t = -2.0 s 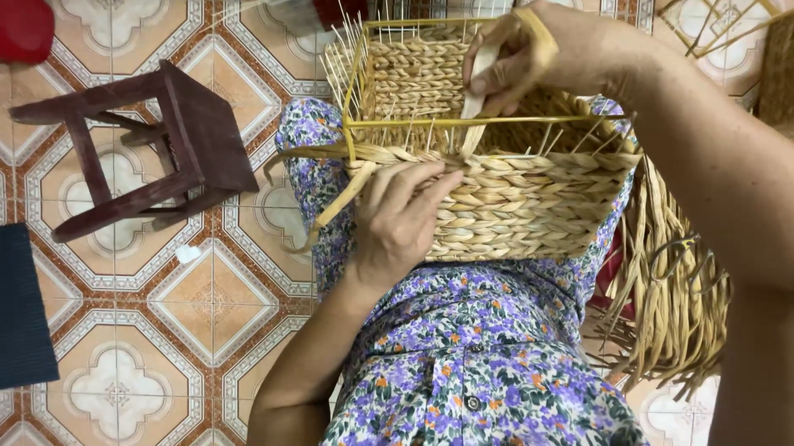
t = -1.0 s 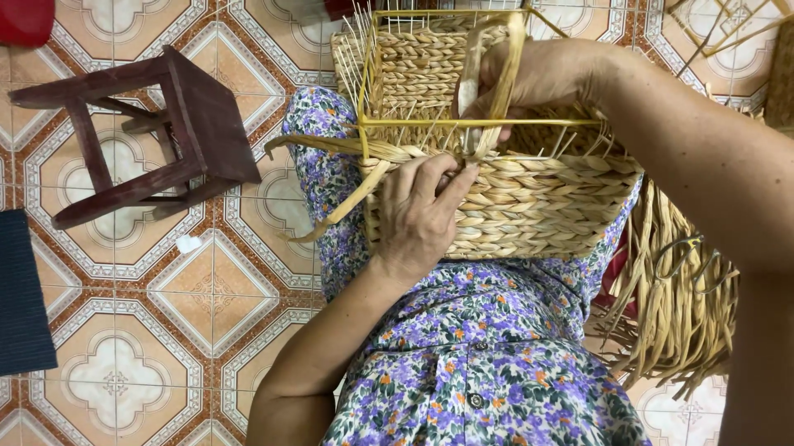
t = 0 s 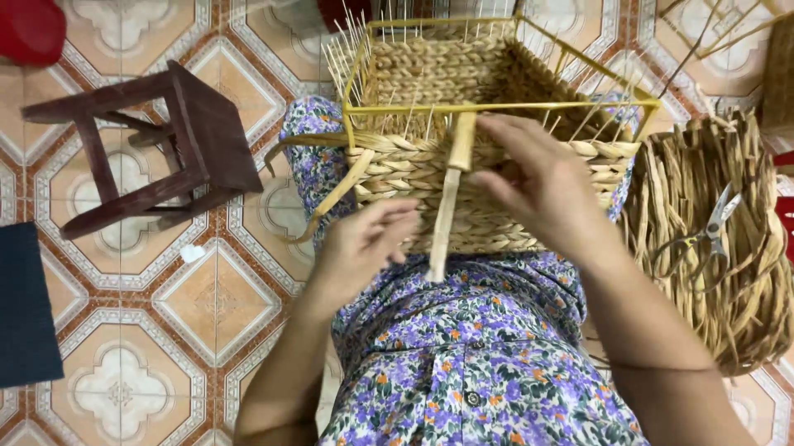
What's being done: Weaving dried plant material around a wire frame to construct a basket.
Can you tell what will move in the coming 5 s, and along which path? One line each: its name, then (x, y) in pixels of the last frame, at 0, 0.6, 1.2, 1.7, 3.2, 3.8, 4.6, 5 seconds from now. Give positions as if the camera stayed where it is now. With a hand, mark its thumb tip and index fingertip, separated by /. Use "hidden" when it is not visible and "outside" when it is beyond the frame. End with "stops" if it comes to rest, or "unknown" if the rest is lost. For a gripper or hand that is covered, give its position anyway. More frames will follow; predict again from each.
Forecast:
flat dried plant strand: (457, 167) (453, 182) (466, 194) (466, 194) (432, 213) (435, 200) stops
left hand: (410, 226)/(416, 209) (454, 167)/(444, 150) (456, 156)/(448, 155) (453, 154)/(447, 153) (428, 234)/(426, 222) (429, 230)/(428, 239) (417, 244)/(420, 246) (419, 243)/(422, 247)
right hand: (473, 180)/(475, 123) (470, 171)/(470, 137) (478, 152)/(485, 145) (477, 149)/(487, 142) (486, 138)/(489, 141) (485, 136)/(490, 142) (508, 178)/(475, 148) (497, 183)/(480, 138)

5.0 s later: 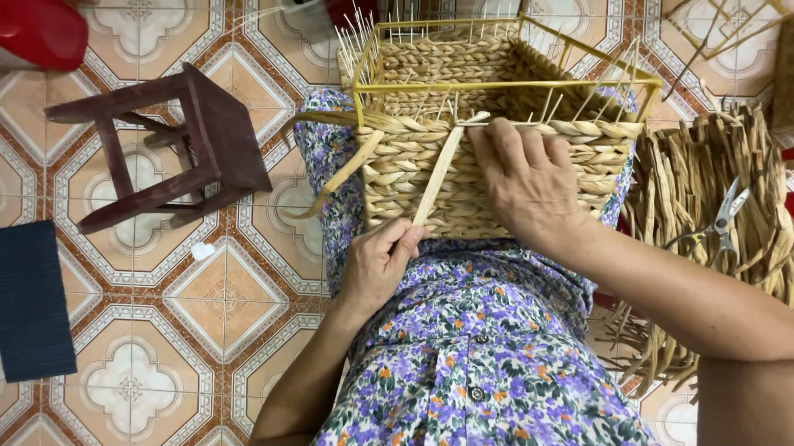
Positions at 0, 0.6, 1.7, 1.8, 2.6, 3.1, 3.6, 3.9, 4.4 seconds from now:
flat dried plant strand: (432, 188) (473, 219) (532, 45) (571, 65) (502, 103) (496, 56) (485, 57) (483, 64) (482, 69)
left hand: (419, 228)/(423, 232) (457, 226)/(453, 212) (453, 123)/(440, 117) (452, 122)/(441, 118) (446, 121)/(436, 117) (463, 162)/(466, 141) (458, 163)/(469, 141) (464, 172)/(474, 149) (465, 171)/(466, 156)
right hand: (496, 168)/(478, 122) (460, 196)/(454, 179) outside (583, 31)/(584, 28) (517, 91)/(488, 59) (490, 44)/(481, 43) (489, 62)/(481, 68) (481, 97)/(473, 107) (477, 125)/(477, 130)

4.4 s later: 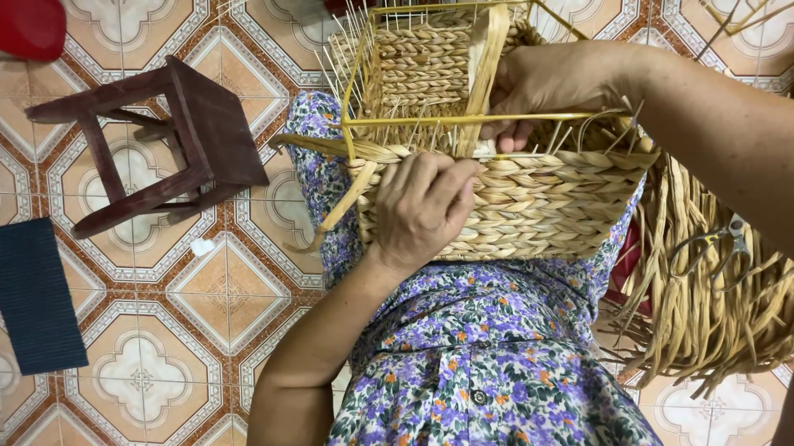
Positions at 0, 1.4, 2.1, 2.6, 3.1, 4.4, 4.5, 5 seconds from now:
flat dried plant strand: (486, 68) (458, 82) (518, 281) (521, 125) (523, 7) (491, 35) (492, 47) (483, 60)
left hand: (469, 178)/(470, 164) (460, 158)/(462, 135) (459, 151)/(465, 133) (470, 147)/(457, 144) (473, 147)/(458, 144) (468, 167)/(474, 154) (469, 171)/(482, 152) (465, 172)/(479, 158)
right hand: (481, 128)/(481, 131) (649, 9)/(618, 8) outside unknown

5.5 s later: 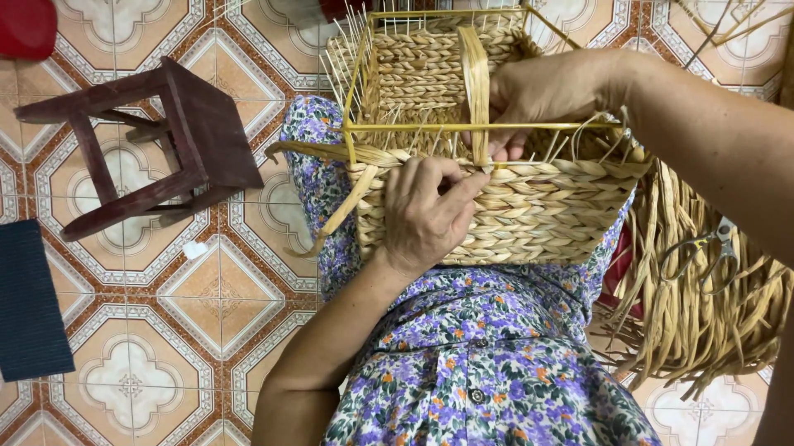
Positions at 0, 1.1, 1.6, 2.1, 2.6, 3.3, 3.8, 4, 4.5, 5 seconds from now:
flat dried plant strand: (476, 87) (475, 118) (496, 86) (511, 63) (525, 108) (467, 115) (514, 95) (511, 79) (510, 81) (498, 82)
left hand: (470, 191)/(483, 174) (462, 159)/(475, 139) (453, 160)/(481, 146) (458, 168)/(478, 141) (467, 168)/(479, 141) (397, 185)/(415, 172) (435, 194)/(460, 181) (459, 191)/(488, 167) (479, 181)/(499, 156) (488, 192)/(506, 167)
right hand: (484, 146)/(479, 151) (495, 172)/(498, 158) unknown

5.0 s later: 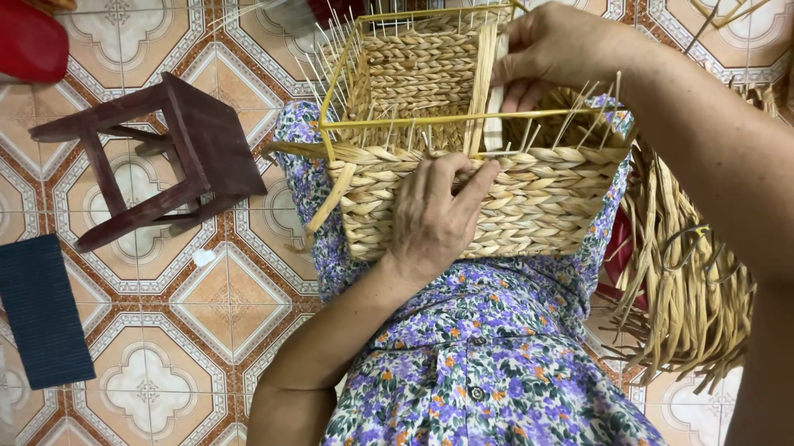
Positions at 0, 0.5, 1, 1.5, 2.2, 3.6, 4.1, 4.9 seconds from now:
flat dried plant strand: (486, 77) (487, 80) (496, 80) (488, 83) (514, 88) (513, 61) (478, 107) (494, 72)
left hand: (480, 187)/(496, 161) (470, 191)/(496, 163) (483, 192)/(493, 166) (512, 172)/(499, 164) (472, 143)/(471, 122) (482, 157)/(485, 132) (478, 149)/(459, 136) (472, 172)/(494, 145)
right hand: (492, 67)/(485, 73) (496, 93)/(492, 96) (503, 135)/(494, 138) (502, 148)/(502, 147) (494, 183)/(498, 158) (519, 60)/(487, 52) (484, 90)/(476, 91) (510, 23)/(511, 11)

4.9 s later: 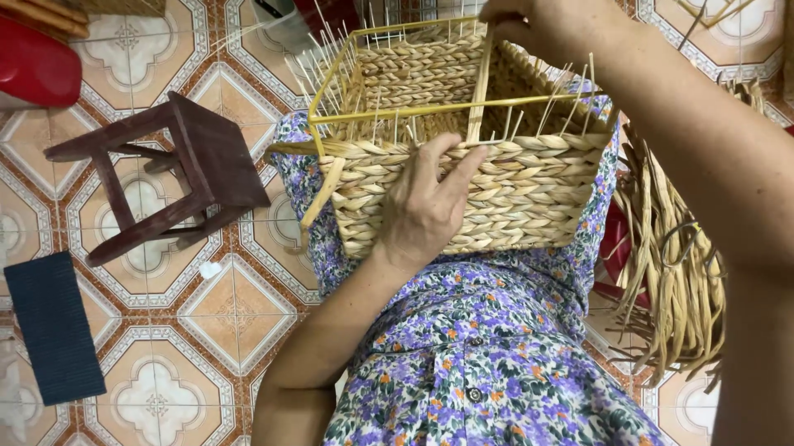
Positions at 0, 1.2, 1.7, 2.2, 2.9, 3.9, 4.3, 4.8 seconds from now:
flat dried plant strand: (481, 77) (478, 102) (477, 106) (484, 122) (482, 133) (454, 64) (466, 87) (459, 93)
left hand: (463, 173)/(481, 146) (472, 189)/(490, 163) (496, 163)/(483, 152) (471, 159)/(470, 134) (472, 151)/(475, 135) (479, 154)/(480, 133) (481, 148)/(477, 135) (485, 151)/(471, 147)
right hand: (494, 29)/(494, 17) (482, 141)/(480, 137) (481, 139)/(483, 139) unknown

